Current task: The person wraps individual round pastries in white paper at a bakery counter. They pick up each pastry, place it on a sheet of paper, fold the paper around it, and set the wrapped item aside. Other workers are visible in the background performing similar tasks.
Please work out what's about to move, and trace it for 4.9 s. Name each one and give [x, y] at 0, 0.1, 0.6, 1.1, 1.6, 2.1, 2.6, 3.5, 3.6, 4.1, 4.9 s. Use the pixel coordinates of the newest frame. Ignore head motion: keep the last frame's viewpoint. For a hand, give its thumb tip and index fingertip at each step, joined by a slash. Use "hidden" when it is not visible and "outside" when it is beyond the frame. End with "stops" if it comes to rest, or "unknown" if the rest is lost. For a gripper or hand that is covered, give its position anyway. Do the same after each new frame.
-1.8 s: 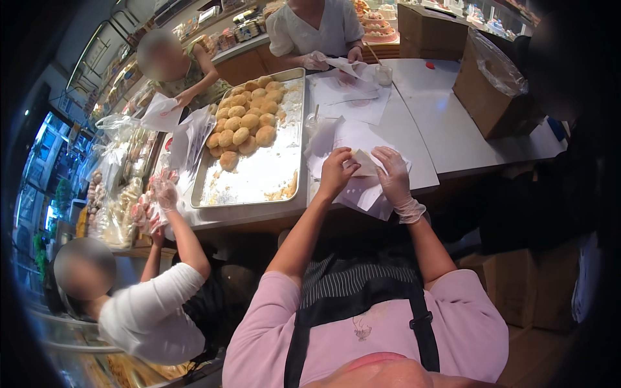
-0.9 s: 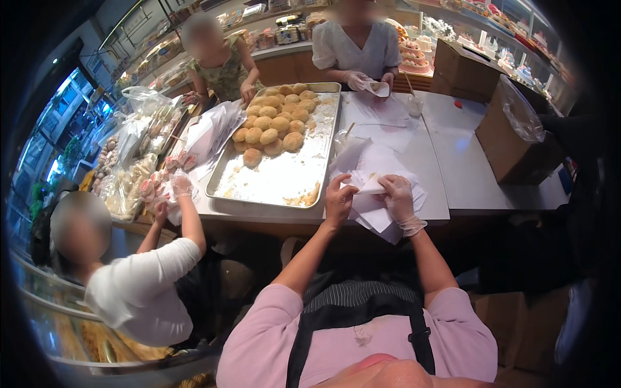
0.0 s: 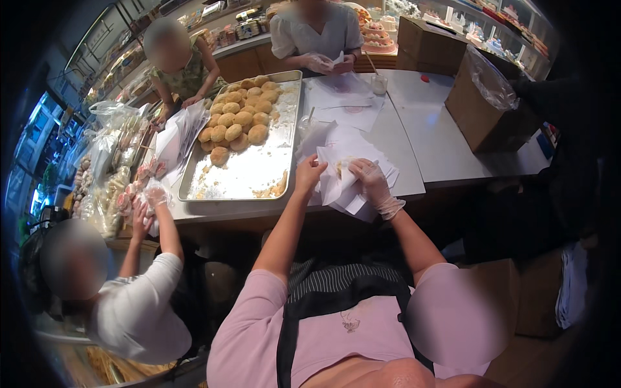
white wrapping paper sheet: [336, 175] [335, 175] [350, 178] [345, 178] [349, 184] [355, 177] [352, 175] [352, 169] [350, 170] [349, 176] [339, 182]
left hand: [325, 166]/[319, 156] [326, 157]/[323, 151] [346, 171]/[349, 169] [333, 178]/[337, 171] [351, 198]/[349, 181] [353, 176]/[362, 170] [354, 179]/[356, 163] [348, 167]/[339, 168] [346, 163]/[336, 163] [345, 168]/[340, 163] [330, 187]/[328, 179]
right hand: [358, 177]/[352, 167] [358, 178]/[352, 168] [361, 176]/[356, 162] [357, 176]/[351, 171] [354, 172]/[353, 171] [356, 174]/[353, 170] [357, 178]/[353, 173] [357, 164]/[361, 153] [355, 164]/[353, 147] [352, 170]/[357, 167] [355, 183]/[345, 177]

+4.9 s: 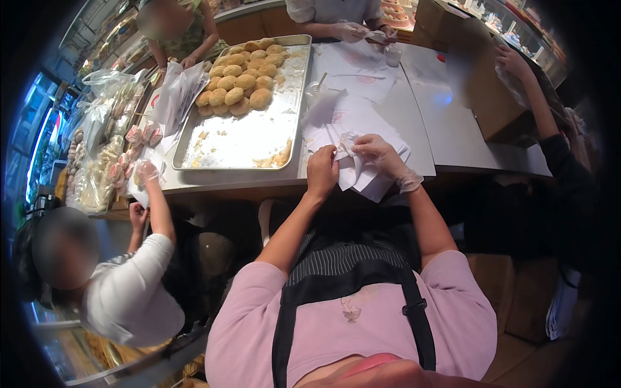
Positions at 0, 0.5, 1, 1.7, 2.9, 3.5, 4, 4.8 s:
white wrapping paper sheet: [347, 154] [349, 157] [350, 149] [355, 148] stops
thin wooden stick: [321, 81] [321, 81] [321, 81] [321, 81] [328, 80] [378, 110] [383, 121] [321, 82]
left hand: [337, 159]/[335, 150] [350, 183]/[352, 170] [343, 167]/[349, 163] [348, 154]/[355, 150] [350, 157]/[357, 152] [347, 158]/[353, 152] [350, 158]/[353, 152] [352, 151]/[348, 150]
right hand: [364, 157]/[354, 150] [354, 158]/[355, 151] [360, 162]/[355, 154] [361, 155]/[359, 153] [344, 70]/[341, 72] [421, 105]/[409, 107] [420, 112]/[411, 115] [358, 145]/[359, 130]

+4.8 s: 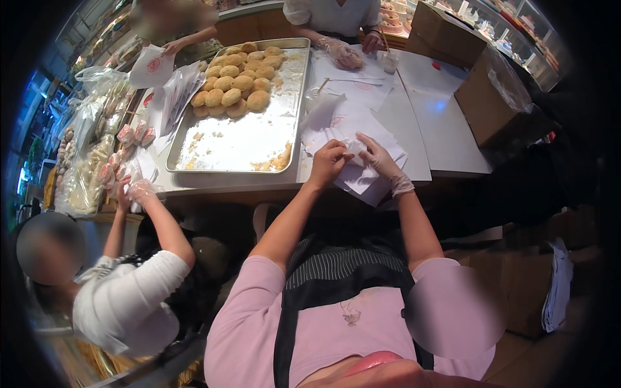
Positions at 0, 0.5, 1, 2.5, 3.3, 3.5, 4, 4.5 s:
round golden pastry: hidden hidden hidden [261, 107] [266, 115] [326, 98] [360, 146] [357, 146]
left hand: [351, 156]/[347, 154] [349, 147]/[338, 138] [346, 138]/[344, 141] [348, 153]/[352, 145] [333, 148]/[337, 145] [329, 149]/[333, 147] [326, 150]/[331, 148] [349, 190]/[352, 168]
right hand: [357, 149]/[357, 134] [351, 155]/[357, 133] [349, 152]/[351, 135] [267, 107]/[260, 100] [263, 127]/[255, 108] [318, 108]/[320, 86] [355, 156]/[364, 126] [374, 150]/[376, 130]

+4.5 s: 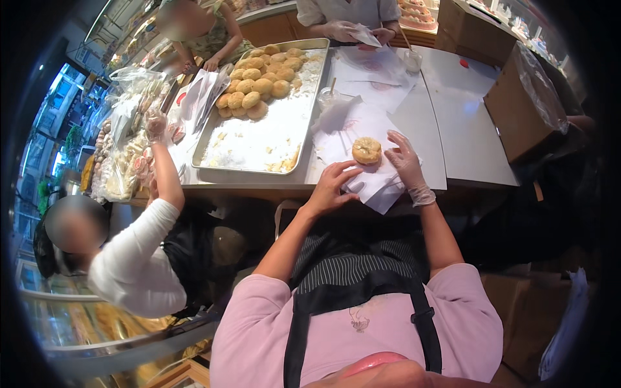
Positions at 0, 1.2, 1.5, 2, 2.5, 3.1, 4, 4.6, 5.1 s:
white wrapping paper sheet: [370, 166] [369, 169] [370, 167] [371, 171] [367, 173] [370, 150] [356, 160] [366, 160] [378, 154]
left hand: [358, 194]/[361, 172] [355, 184]/[358, 172] [352, 192]/[358, 182] [353, 173]/[352, 171] [357, 174]/[353, 168] [366, 148]/[359, 143] [336, 157]/[330, 142] [352, 143]/[348, 135] [371, 152]/[373, 151]
right hand: [385, 153]/[389, 133] [390, 175]/[387, 168] [392, 174]/[389, 169] [398, 176]/[394, 170] [382, 175]/[383, 169] [379, 159]/[376, 143] [378, 164]/[370, 147] [380, 169]/[372, 151] [378, 167]/[376, 151]

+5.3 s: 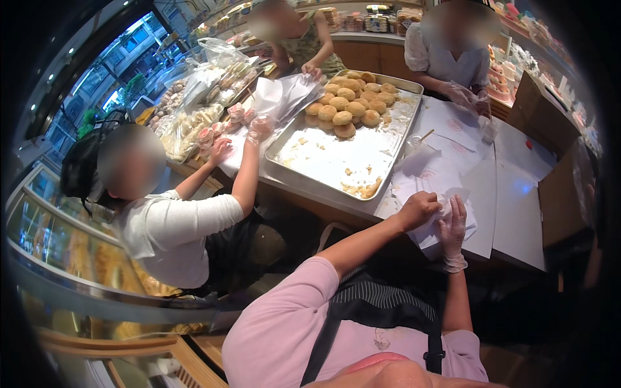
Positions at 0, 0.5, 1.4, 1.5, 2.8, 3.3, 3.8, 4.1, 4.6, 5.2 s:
left hand: [437, 210]/[438, 209] [422, 210]/[425, 206] [380, 94]/[352, 60] [395, 117]/[372, 82] [430, 241]/[433, 226] [435, 224]/[441, 220] [437, 213]/[445, 210] [438, 218]/[440, 210] [436, 209]/[436, 208] [435, 197]/[432, 191]
right hand: [442, 218]/[450, 200] [441, 220]/[441, 211] [446, 224]/[443, 212] [448, 224]/[445, 213] [444, 216]/[443, 211] [441, 216]/[441, 212] [444, 225]/[444, 212] [443, 218]/[443, 211] [444, 211]/[444, 211] [444, 201]/[447, 190]

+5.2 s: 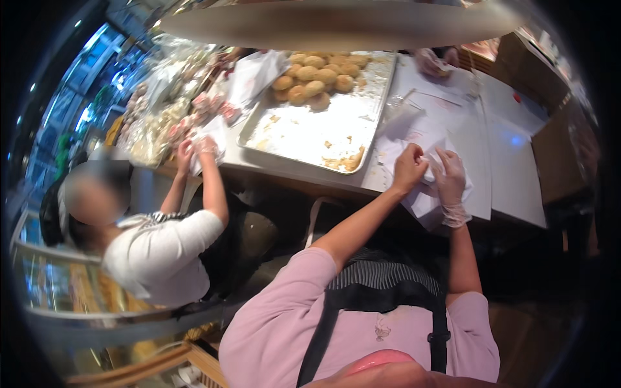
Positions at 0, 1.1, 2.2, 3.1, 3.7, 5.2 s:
white wrapping paper sheet: [429, 171] [436, 183] [423, 181] [428, 175] [434, 172] [433, 173]
left hand: [425, 161]/[421, 154] [430, 167]/[429, 161] [415, 189]/[414, 171] [421, 196]/[429, 190] [430, 194]/[437, 181] [426, 182]/[432, 179]
right hand: [436, 164]/[437, 152] [436, 181]/[444, 179] [434, 189]/[431, 179] [432, 187]/[430, 180] [433, 190]/[432, 183] [428, 92]/[427, 92]

